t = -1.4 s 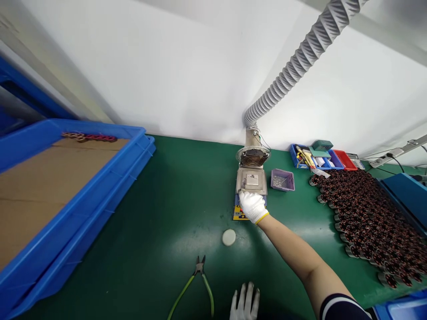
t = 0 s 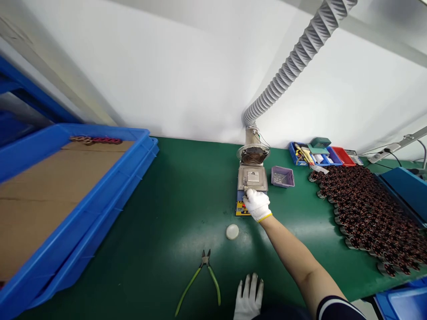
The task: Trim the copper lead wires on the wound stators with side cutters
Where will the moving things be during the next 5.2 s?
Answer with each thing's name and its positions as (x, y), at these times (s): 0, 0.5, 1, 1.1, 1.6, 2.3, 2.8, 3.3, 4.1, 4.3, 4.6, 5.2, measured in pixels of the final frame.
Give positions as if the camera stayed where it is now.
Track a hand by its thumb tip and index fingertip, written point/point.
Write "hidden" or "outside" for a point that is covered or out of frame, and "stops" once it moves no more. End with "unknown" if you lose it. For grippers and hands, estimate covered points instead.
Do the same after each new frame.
metal scraper with dark handle: (246, 187) (246, 187) (244, 184) (244, 184) (248, 186) (260, 239) (241, 205) (242, 185) (247, 185) (244, 187) stops
left hand: (261, 294)/(261, 281) (260, 295)/(261, 281) (259, 292)/(262, 281) (260, 293)/(262, 281) (257, 295)/(257, 291) (241, 266)/(240, 255) (245, 205)/(244, 205) (245, 183)/(242, 183) (251, 188)/(248, 187) (250, 189)/(246, 188) stops
right hand: (245, 198)/(250, 195) (246, 199)/(251, 195) (241, 198)/(246, 193) (241, 197)/(245, 193) (246, 197)/(251, 193) (264, 251)/(269, 253) (266, 253)/(265, 242) (283, 263)/(279, 253) (282, 263)/(279, 254) (282, 263)/(279, 253) stops

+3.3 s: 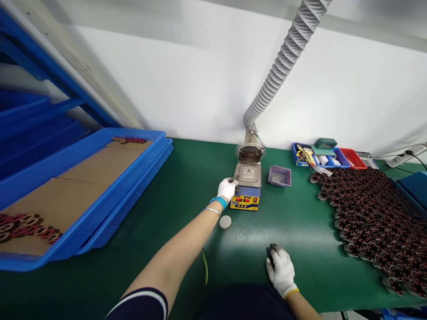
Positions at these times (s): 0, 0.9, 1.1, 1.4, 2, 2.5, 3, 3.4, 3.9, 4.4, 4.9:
metal scraper with dark handle: (236, 180) (240, 181) (238, 183) (238, 180) (236, 182) (239, 180) (242, 181) (241, 181) (244, 180) (242, 185) (251, 199)
left hand: (238, 179)/(237, 179) (244, 184)/(242, 183) (243, 185)/(241, 184) (241, 183)/(239, 182) (241, 184)/(239, 183) (243, 183)/(240, 180) (244, 186)/(240, 184) (244, 185)/(240, 182) (245, 185)/(241, 182) (246, 188)/(244, 187) (249, 198)/(249, 197)
right hand: (271, 259)/(268, 249) (270, 259)/(268, 249) (270, 259)/(268, 249) (270, 258)/(268, 249) (270, 255)/(268, 246) (270, 256)/(268, 246) (270, 256)/(269, 246) (270, 255)/(269, 246) (270, 256)/(268, 246) (268, 239)/(264, 232) (250, 210)/(250, 205)

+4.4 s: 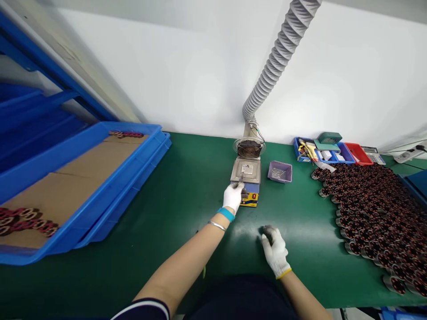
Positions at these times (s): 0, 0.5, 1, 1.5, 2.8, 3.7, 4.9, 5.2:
metal scraper with dark handle: (240, 180) (249, 195) (264, 192) (276, 174) (274, 175) (255, 167) (253, 165) (258, 165)
small purple plastic tub: (280, 172) (280, 172) (280, 172) (277, 172) (269, 182) stops
left hand: (244, 183)/(242, 183) (247, 194)/(247, 193) (257, 205)/(258, 203) (244, 251)/(247, 241) stops
right hand: (266, 236)/(262, 229) (247, 206)/(248, 201) (268, 195)/(270, 190) (274, 177)/(276, 175) (270, 179)/(273, 175) (258, 171)/(260, 166) (256, 170)/(257, 165) (260, 170)/(261, 166)

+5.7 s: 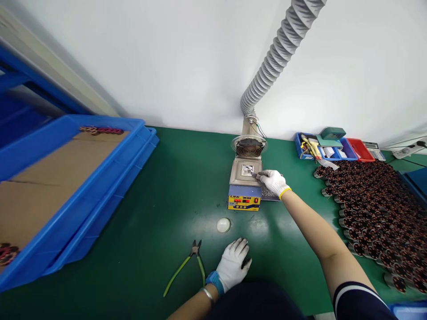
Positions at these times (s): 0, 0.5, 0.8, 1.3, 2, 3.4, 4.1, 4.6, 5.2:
metal scraper with dark handle: (258, 174) (259, 175) (270, 180) (280, 188) (250, 181) (255, 175) (259, 173) (260, 171) (260, 169)
right hand: (258, 176)/(260, 175) (259, 175)/(260, 175) (270, 181)/(272, 180) (281, 193)/(284, 188) (253, 188)/(257, 184) (256, 182)/(260, 178) (264, 177)/(266, 174) (264, 172)/(266, 168) (265, 174)/(266, 169)

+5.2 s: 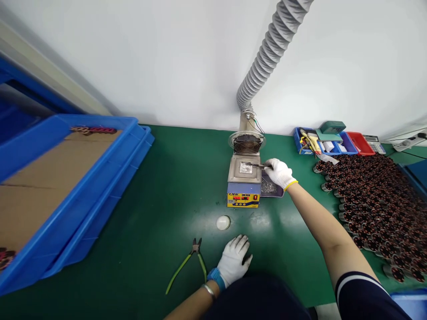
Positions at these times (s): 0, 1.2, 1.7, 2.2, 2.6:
right hand: (264, 170)/(265, 166) (263, 172)/(266, 171) (255, 172)/(258, 174) (256, 172)/(260, 173) (262, 175)/(265, 175)

